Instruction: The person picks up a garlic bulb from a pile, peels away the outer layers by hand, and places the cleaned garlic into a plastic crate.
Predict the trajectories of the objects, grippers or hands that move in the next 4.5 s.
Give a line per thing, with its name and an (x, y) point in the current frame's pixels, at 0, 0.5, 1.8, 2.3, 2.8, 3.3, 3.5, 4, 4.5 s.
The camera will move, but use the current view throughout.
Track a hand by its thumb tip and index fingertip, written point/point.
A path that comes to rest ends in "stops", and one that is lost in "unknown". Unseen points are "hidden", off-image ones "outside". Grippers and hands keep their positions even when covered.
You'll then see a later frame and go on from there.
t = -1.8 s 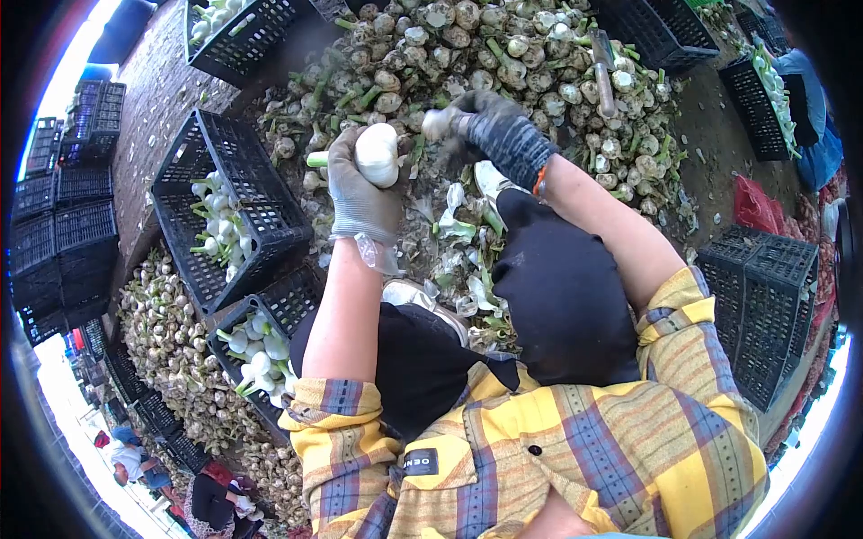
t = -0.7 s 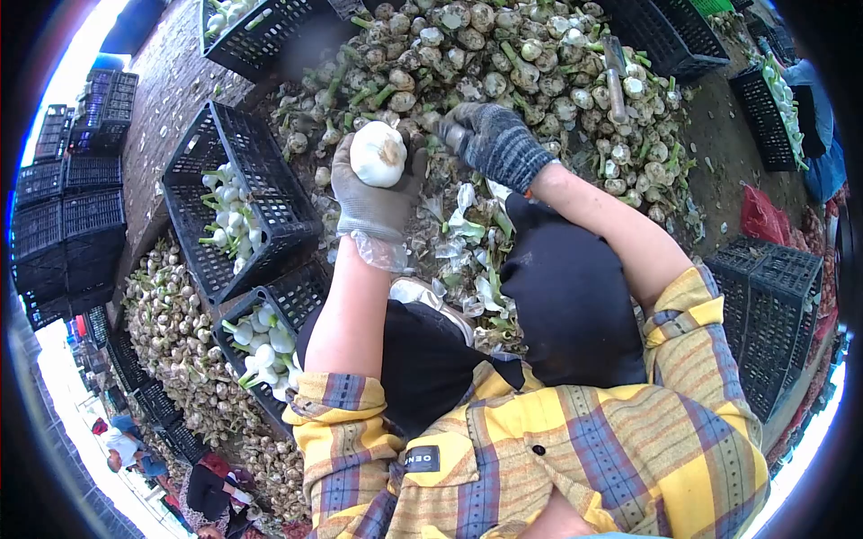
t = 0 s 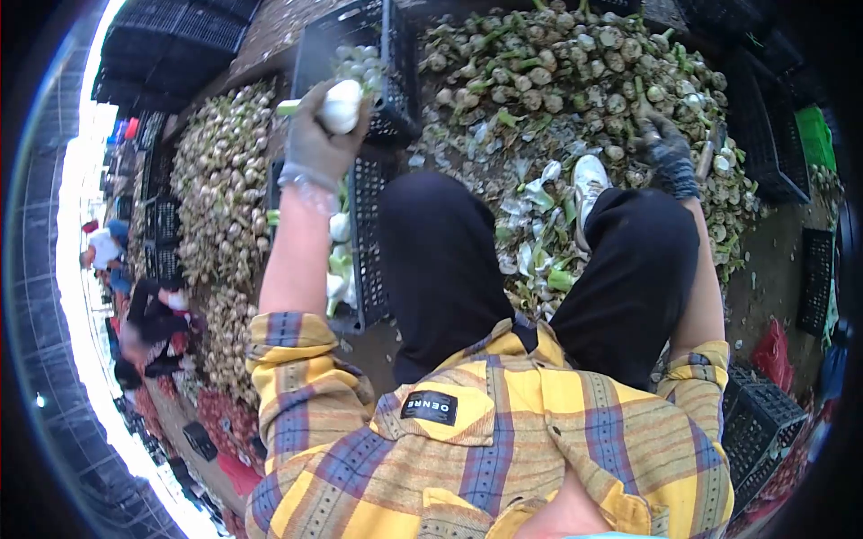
garlic bulb with green stem: hidden hidden (600, 133) (536, 114) (519, 114) (537, 108) (536, 110) (532, 118) (533, 117)
left hand: (331, 91)/(342, 86) (320, 274)/(298, 253) (566, 119)/(562, 112) (531, 95)/(542, 105) (509, 94)/(514, 106) (530, 89)/(536, 97) (533, 91)/(536, 96) (524, 89)/(534, 106) (524, 86)/(535, 105)
right hand: (641, 123)/(642, 117) (701, 176)/(702, 169) (599, 143)/(604, 127) (565, 119)/(568, 118) (577, 137)/(576, 134) (542, 107)/(540, 117) (543, 111)/(543, 122) (544, 123)/(543, 126) (542, 120)/(539, 127)

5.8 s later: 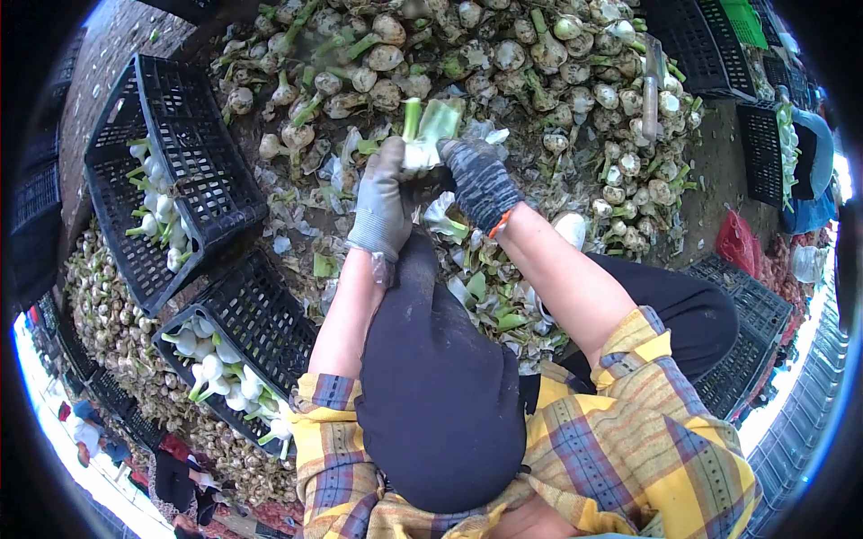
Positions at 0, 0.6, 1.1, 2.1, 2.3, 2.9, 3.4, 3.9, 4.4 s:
garlic bulb with green stem: (415, 155) (385, 160) (408, 175) (408, 179) (413, 181) (415, 178) (404, 172) (395, 168) (407, 175)
left hand: (394, 139)/(415, 145) (362, 144)/(378, 140) (378, 138)/(412, 145) (379, 142)/(412, 151) (385, 144)/(416, 151) (412, 150)/(411, 146) (379, 141)/(398, 140) (370, 141)/(384, 137) (384, 143)/(404, 139)
right hand: (442, 156)/(438, 155) (463, 160)/(453, 158) (413, 161)/(412, 172) (433, 175)/(426, 170) (432, 162)/(412, 163) (436, 172)/(434, 172) (427, 178)/(415, 168) (456, 164)/(461, 153) (411, 168)/(405, 161)

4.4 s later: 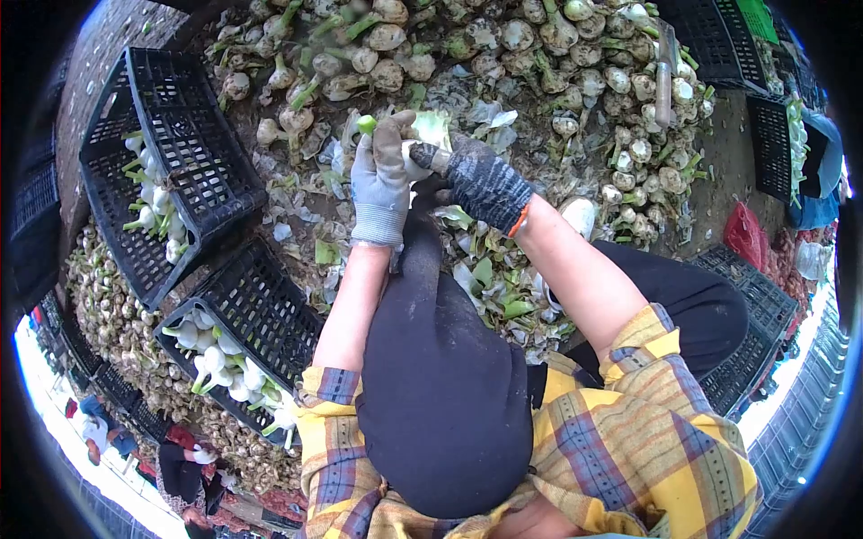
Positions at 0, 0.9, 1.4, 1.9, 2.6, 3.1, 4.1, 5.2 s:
garlic bulb with green stem: (411, 159) (382, 159) (390, 162) (261, 248) hidden hidden hidden hidden
garlic bulb with thick green stem: (560, 36) (560, 36) hidden hidden (568, 24) (564, 46) (403, 132) (420, 147)
left hand: (386, 126)/(407, 121) (339, 140)/(367, 133) (347, 137)/(378, 138) (284, 232)/(267, 221) (356, 119)/(387, 107) (390, 120)/(412, 113) (406, 128)/(394, 111) (392, 128)/(419, 137)
right hand: (415, 151)/(408, 144) (451, 174)/(461, 156) (413, 181)/(411, 164) (446, 203)/(442, 187) (549, 28)/(578, 19) (558, 41)/(577, 43) (438, 149)/(424, 141) (453, 130)/(452, 129)

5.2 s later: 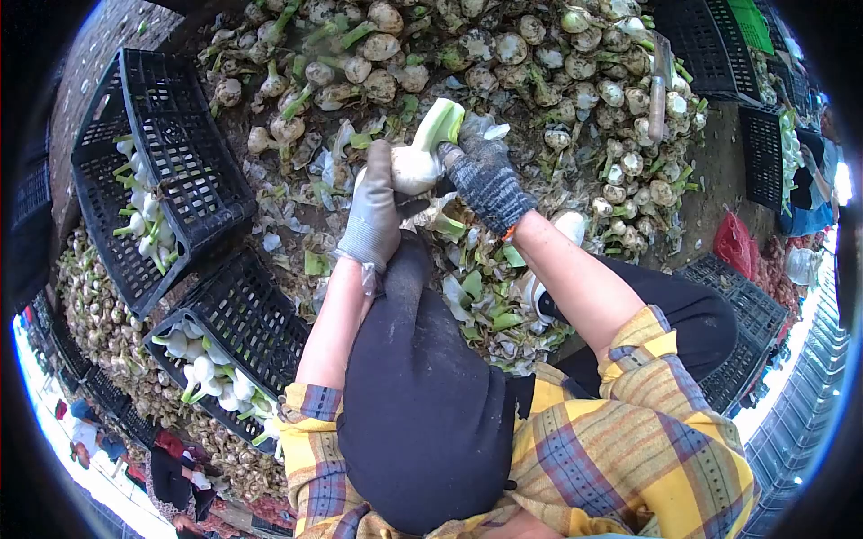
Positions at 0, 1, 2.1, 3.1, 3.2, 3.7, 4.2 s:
garlic bulb with thick green stem: (413, 168) (377, 163) (403, 190) (405, 192) (405, 191) (395, 187) (400, 196)
left hand: (384, 144)/(411, 152) (347, 143)/(379, 145) (388, 157)/(402, 149) (388, 158)/(401, 160) (388, 158)/(402, 160) (377, 155)/(382, 161) (383, 160)/(400, 156)
right hand: (446, 146)/(444, 145) (457, 151)/(448, 138) (431, 173)/(423, 182) (414, 175)/(412, 185) (417, 178)/(414, 185) (444, 165)/(442, 160) (424, 181)/(416, 169)

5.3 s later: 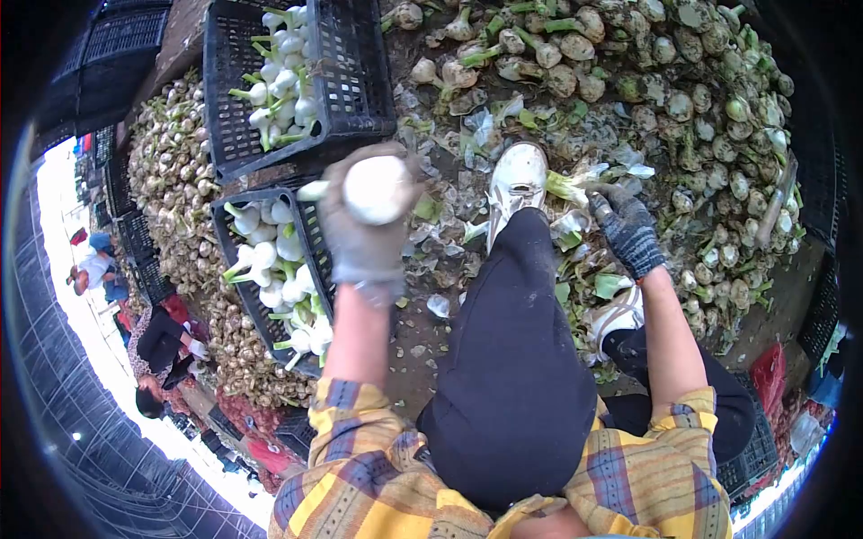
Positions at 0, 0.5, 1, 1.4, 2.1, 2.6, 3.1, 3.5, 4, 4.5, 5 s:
small garlic bulb with green stem: hidden hidden (685, 200) (612, 169) (590, 165) (578, 171) (582, 166) (583, 167) (582, 153) (559, 159) (579, 182)
left hand: (348, 164)/(383, 148) (304, 195)/(293, 175) (591, 143)/(596, 132) (613, 174)/(596, 129) (579, 142)/(576, 134) (562, 126)/(574, 141) (569, 140)/(567, 144) (563, 138)/(569, 151) (573, 153)/(557, 137) (529, 124)/(550, 141) (568, 140)/(577, 145)
right hand: (595, 197)/(594, 189) (666, 196)/(672, 197) (677, 208)/(690, 191) (617, 187)/(621, 138) (582, 171)/(584, 174) (585, 175)/(581, 171) (598, 167)/(592, 164) (595, 171)/(592, 169) (594, 172)/(593, 164) (594, 185)/(595, 177) (574, 174)/(561, 181)

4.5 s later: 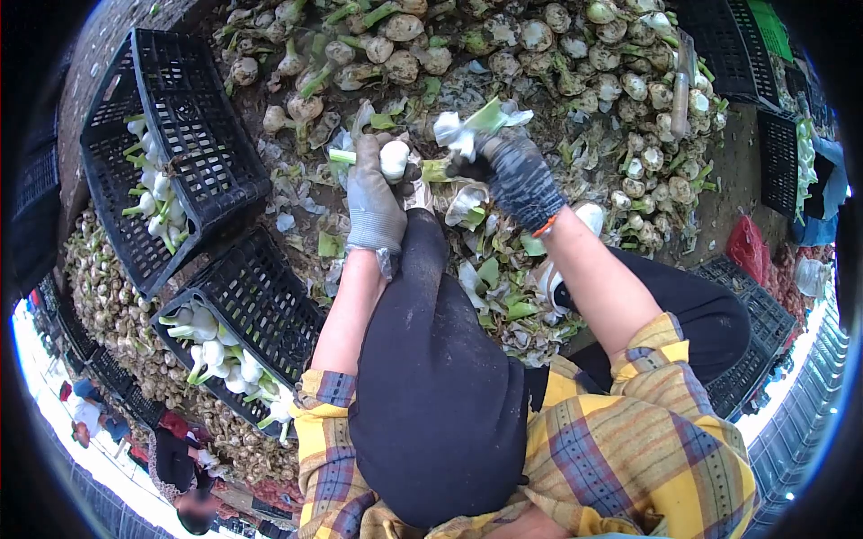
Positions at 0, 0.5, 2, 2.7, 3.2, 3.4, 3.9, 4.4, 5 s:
small garlic bulb with green stem: (394, 159) (416, 174) (402, 171) (402, 171) (392, 175) (368, 178) hidden hidden hidden
yellowish garlic bulb: (601, 12) (601, 12) (601, 12) (601, 12) (601, 12) (601, 12) (601, 12) (586, 19) (427, 154)
left hand: (363, 133)/(395, 138) (392, 136)/(419, 130) (371, 136)/(402, 142) (366, 135)/(400, 136) (363, 144)/(395, 139) (330, 154)/(361, 145) (241, 169)/(276, 128) (391, 118)/(416, 110) (413, 125)/(405, 106)
right hand: (461, 159)/(461, 149) (423, 163)/(420, 173) (420, 164)/(416, 172) (436, 174)/(425, 156) (434, 209)/(432, 202) (431, 183)/(433, 174) (559, 88)/(578, 64) (577, 24)/(594, 4) (447, 131)/(435, 148)

